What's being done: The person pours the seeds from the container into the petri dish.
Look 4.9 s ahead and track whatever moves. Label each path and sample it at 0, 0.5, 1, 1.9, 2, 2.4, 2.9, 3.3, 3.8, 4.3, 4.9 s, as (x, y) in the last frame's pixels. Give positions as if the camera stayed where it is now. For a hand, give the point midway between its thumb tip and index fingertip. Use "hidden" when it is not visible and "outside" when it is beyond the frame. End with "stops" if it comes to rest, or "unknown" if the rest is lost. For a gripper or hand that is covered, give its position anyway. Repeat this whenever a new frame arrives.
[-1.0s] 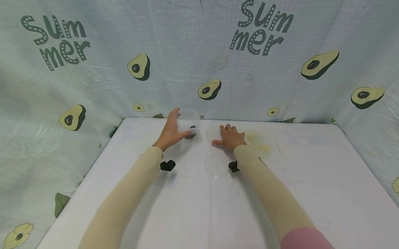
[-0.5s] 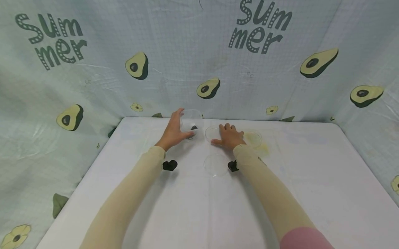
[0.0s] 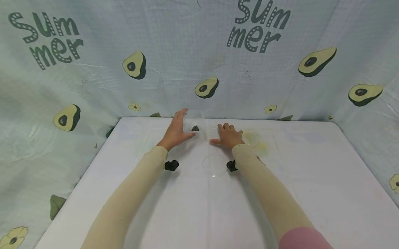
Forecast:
clear plastic seed container: (195, 124) (197, 125) (199, 124) (204, 124) (204, 124) (205, 123) (207, 123) stops
left hand: (189, 122) (191, 121) (194, 121) (199, 120) (200, 120) (200, 120) (203, 121) (205, 121) (207, 120) stops

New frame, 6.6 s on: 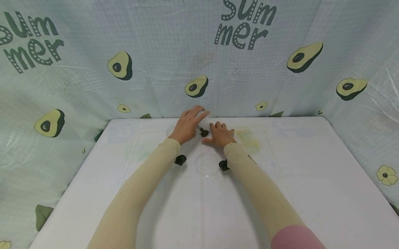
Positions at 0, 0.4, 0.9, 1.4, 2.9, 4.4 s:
clear plastic seed container: (201, 122) (198, 120) (194, 120) (187, 121) (173, 140) (164, 148)
left hand: (200, 119) (196, 118) (188, 117) (182, 120) (168, 138) (158, 145)
right hand: (204, 133) (204, 133) (203, 132) (204, 133) (202, 148) (205, 164)

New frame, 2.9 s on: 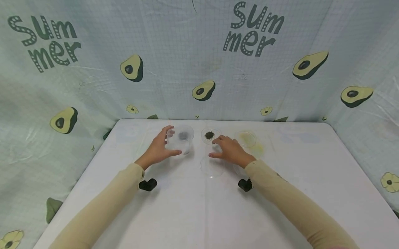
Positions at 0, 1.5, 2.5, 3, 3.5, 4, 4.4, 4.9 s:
clear plastic seed container: (180, 140) (171, 149) stops
clear round petri dish lid: (212, 166) (212, 165) (215, 155) (214, 146) (212, 140) (212, 138) stops
left hand: (175, 139) (166, 145) (167, 137) stops
right hand: (208, 149) (210, 165) (213, 152) (213, 145) (212, 140) (211, 138) (209, 137) (208, 136)

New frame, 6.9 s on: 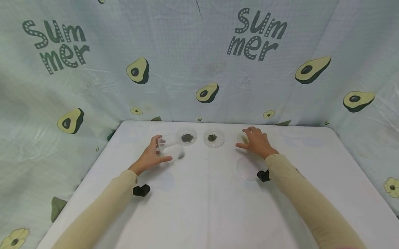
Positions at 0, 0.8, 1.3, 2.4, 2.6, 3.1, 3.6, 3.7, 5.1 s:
clear plastic seed container: (171, 149) (176, 146) (185, 141) (203, 132) (207, 131) (215, 129) (221, 128) (222, 128) (230, 127)
left hand: (165, 146) (169, 143) (178, 139) (197, 130) (201, 129) (209, 126) (214, 126) (215, 126) (228, 125)
right hand: (237, 138) (245, 139) stops

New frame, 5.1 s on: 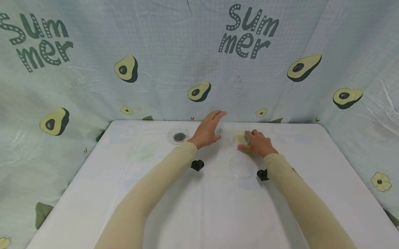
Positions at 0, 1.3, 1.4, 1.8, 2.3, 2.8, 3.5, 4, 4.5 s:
clear plastic seed container: (223, 127) (232, 129) (232, 129) (234, 130) (237, 131) (236, 131) (229, 128) (219, 128) (211, 130)
left hand: (221, 124) (231, 126) (231, 126) (234, 125) (239, 126) (238, 126) (228, 126) (218, 126) (209, 125)

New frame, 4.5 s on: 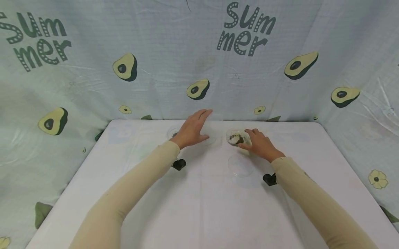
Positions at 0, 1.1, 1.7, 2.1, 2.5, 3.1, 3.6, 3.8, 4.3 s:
clear plastic seed container: (209, 128) (192, 138) (182, 143) (174, 146) (168, 148) (162, 149) (158, 149) stops
clear round petri dish lid: (240, 166) (240, 166) (240, 165) (240, 164) (241, 157) (241, 147) (239, 141) (238, 139) (237, 137)
left hand: (208, 123) (186, 134) (176, 141) (169, 145) (163, 146) (156, 147) (151, 147) (152, 145) (157, 140)
right hand: (240, 138) (237, 153) (237, 165) (237, 164) (240, 156) (241, 146) (240, 141) (240, 140) (236, 138)

